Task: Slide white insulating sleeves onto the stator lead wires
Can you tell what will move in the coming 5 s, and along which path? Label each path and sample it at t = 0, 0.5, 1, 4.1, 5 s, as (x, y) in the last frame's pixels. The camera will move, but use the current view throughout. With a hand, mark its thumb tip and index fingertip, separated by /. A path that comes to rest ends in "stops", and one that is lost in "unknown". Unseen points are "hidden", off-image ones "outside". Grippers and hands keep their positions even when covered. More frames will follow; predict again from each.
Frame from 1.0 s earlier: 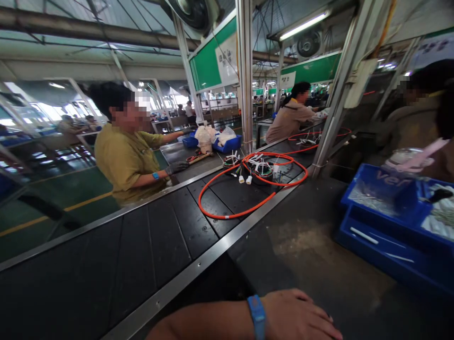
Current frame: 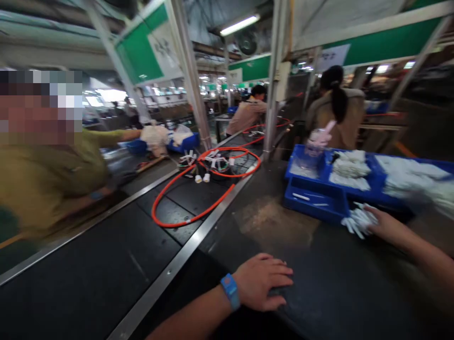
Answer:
left hand: (288, 307)/(294, 286) (284, 298)/(296, 282) (282, 297)/(296, 281) unknown
right hand: (369, 224)/(362, 212) (364, 232)/(352, 223) (347, 241)/(341, 237) unknown

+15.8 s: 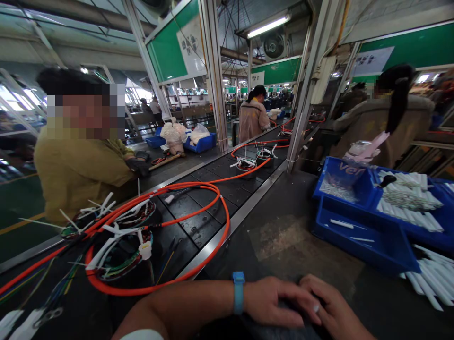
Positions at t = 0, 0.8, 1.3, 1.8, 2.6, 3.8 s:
stator with orange cable: (264, 159) (264, 159) (264, 161) (263, 165) (264, 167) (250, 174)
left hand: (305, 332)/(325, 311) (266, 203)/(262, 187) (225, 190)/(222, 185) (223, 192)/(220, 187) (225, 198)/(222, 192) (223, 202)/(228, 197)
right hand: (303, 299)/(303, 308) (305, 294)/(308, 305) (305, 291)/(307, 301) (305, 291)/(307, 302) (307, 294)/(308, 304) (245, 224)/(235, 192)

